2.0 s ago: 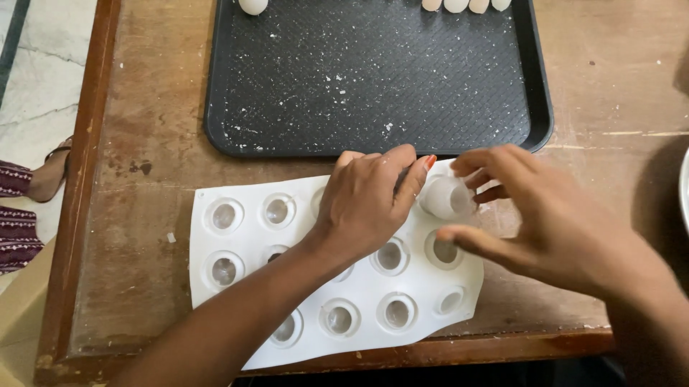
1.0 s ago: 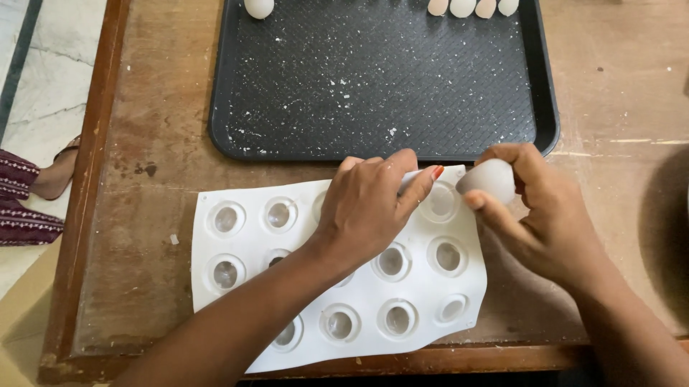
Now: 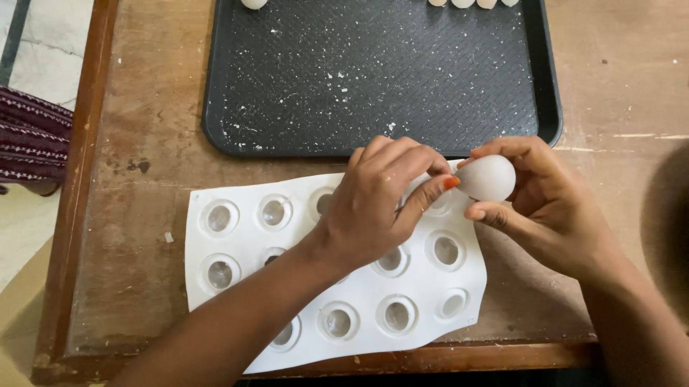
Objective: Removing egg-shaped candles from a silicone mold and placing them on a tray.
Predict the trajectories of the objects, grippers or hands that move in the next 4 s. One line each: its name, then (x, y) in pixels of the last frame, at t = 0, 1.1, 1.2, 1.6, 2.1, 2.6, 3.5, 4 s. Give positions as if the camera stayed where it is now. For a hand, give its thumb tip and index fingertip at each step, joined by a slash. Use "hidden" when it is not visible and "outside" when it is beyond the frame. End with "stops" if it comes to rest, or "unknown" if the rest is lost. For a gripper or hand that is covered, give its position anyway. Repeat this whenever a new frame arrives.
white egg-shaped candle: (487, 178) (493, 168) (489, 168) (450, 86) (345, 69) (329, 34) (284, 3) outside
left hand: (454, 186)/(443, 174) (394, 171)/(406, 192) (397, 172)/(407, 191) (394, 173)/(407, 178) (391, 158)/(402, 151) (390, 158)/(401, 147) (388, 155)/(400, 152) (387, 157)/(395, 147)
right hand: (473, 212)/(477, 161) (488, 187)/(490, 148) (485, 188)/(488, 148) (441, 116)/(439, 69) (303, 65)/(300, 33) (321, 43)/(314, 18) outside/(306, 4) (355, 20)/(366, 16)

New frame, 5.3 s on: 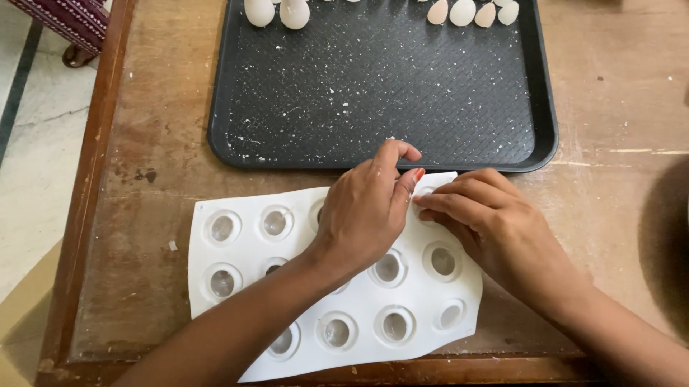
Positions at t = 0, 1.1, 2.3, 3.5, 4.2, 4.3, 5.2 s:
white silicone mold: (336, 274) (329, 272) (331, 269) (339, 260) (347, 269) stops
left hand: (417, 170)/(410, 157) (417, 170)/(408, 166) (419, 167)/(410, 162) (367, 201)/(350, 184) (377, 230)/(363, 189) (378, 232)/(363, 185) (384, 207)/(378, 192)
right hand: (439, 227)/(428, 202) (488, 221)/(484, 205) (606, 187)/(606, 180) (438, 210)/(450, 162) (374, 205)/(373, 174) (376, 199)/(375, 173) (499, 205)/(494, 197)

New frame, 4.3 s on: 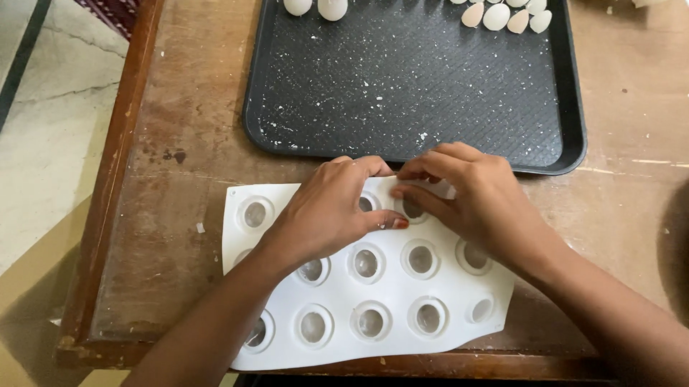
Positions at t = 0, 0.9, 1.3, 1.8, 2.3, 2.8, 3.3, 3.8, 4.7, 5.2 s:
white silicone mold: (366, 267) (367, 263) (376, 273) (383, 280) (382, 281) (382, 279) (383, 279) (387, 277) (381, 278) (381, 276)
white egg-shaped candle: (412, 206) (412, 206) (412, 206) (412, 206) (446, 218) (443, 216) (446, 222) (451, 222) (436, 231) (438, 224)
left hand: (404, 230)/(389, 183) (412, 206)/(405, 192) (417, 195)/(409, 195) (438, 215)/(416, 200) (432, 223)/(408, 217) (424, 211)/(415, 206) (420, 213)/(421, 215) (429, 206)/(430, 203) (408, 203)/(423, 201) (408, 205)/(421, 205)
right hand: (404, 198)/(404, 172) (517, 213)/(511, 205) (435, 235)/(438, 190) (443, 257)/(431, 216) (442, 251)/(419, 202) (442, 245)/(419, 202) (458, 240)/(422, 193) (467, 232)/(425, 199) (466, 241)/(435, 218) (462, 237)/(425, 204)

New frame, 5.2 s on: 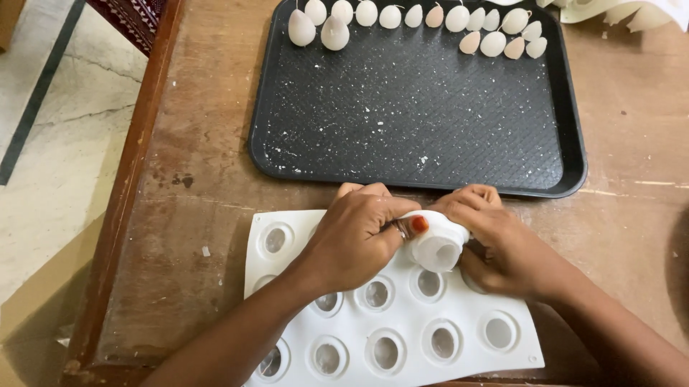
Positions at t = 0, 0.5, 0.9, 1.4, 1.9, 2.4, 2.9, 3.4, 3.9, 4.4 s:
white egg-shaped candle: (438, 252) (446, 251) (456, 266) (453, 237) (460, 237) (472, 222) (494, 207) (467, 210) (457, 215) (443, 191)
left hand: (410, 226)/(423, 226) (414, 229)/(430, 226) (420, 238)/(440, 234) (422, 210)/(407, 224) (418, 204)/(405, 213) (418, 206)/(400, 218) (423, 199)/(417, 188) (423, 211)/(429, 203) (412, 205)/(424, 198) (407, 174)/(405, 178)
right hand: (466, 259)/(427, 225) (463, 259)/(425, 238) (454, 273)/(429, 250) (452, 263)/(429, 208) (455, 267)/(451, 214) (461, 243)/(465, 202) (475, 230)/(484, 190) (463, 244)/(470, 185) (453, 243)/(474, 220) (467, 218)/(472, 212)

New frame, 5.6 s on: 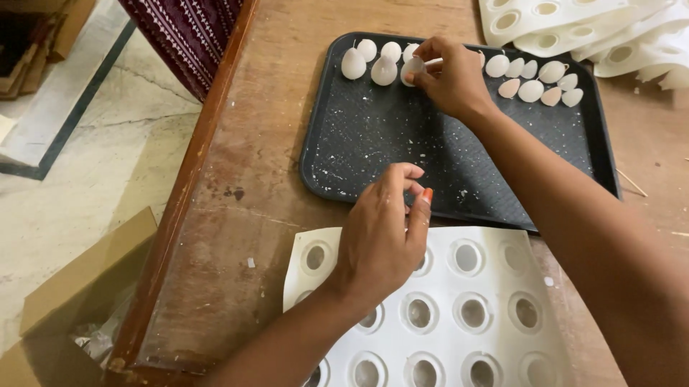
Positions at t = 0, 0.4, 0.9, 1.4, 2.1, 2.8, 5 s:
white silicone mold: (420, 316) (420, 316) (424, 324) stops
left hand: (428, 194)/(418, 173) (423, 196)/(419, 182) (462, 266)/(439, 241) (445, 240)/(444, 244) (449, 234)/(442, 244) stops
right hand: (407, 76)/(422, 55) (422, 74)/(444, 46) (494, 257)/(491, 230) (472, 270)/(464, 242) (513, 250)/(508, 240) (495, 283)/(478, 254) outside/(686, 221)

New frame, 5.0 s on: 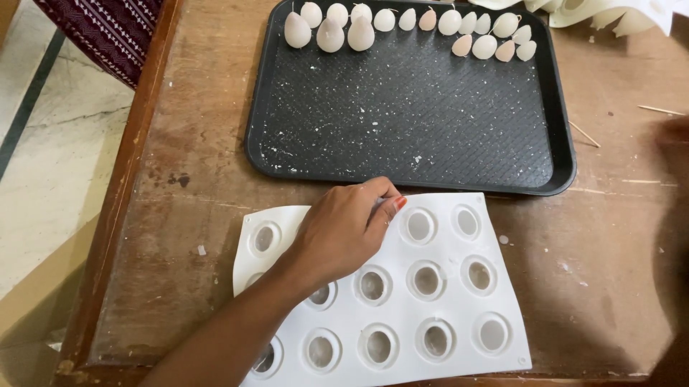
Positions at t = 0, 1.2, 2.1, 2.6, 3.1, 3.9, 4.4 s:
white silicone mold: (375, 288) (372, 285) (371, 284) (371, 283) (374, 281) (366, 275) (380, 261)
left hand: (399, 199)/(393, 210) (388, 190)/(382, 206) (386, 189)/(382, 206) (394, 189)/(386, 206) (406, 197)/(392, 197) (406, 189)/(390, 192) (437, 289)/(372, 246)
right hand: (631, 178)/(620, 164) (443, 286)/(452, 244) (442, 276)/(444, 257) unknown

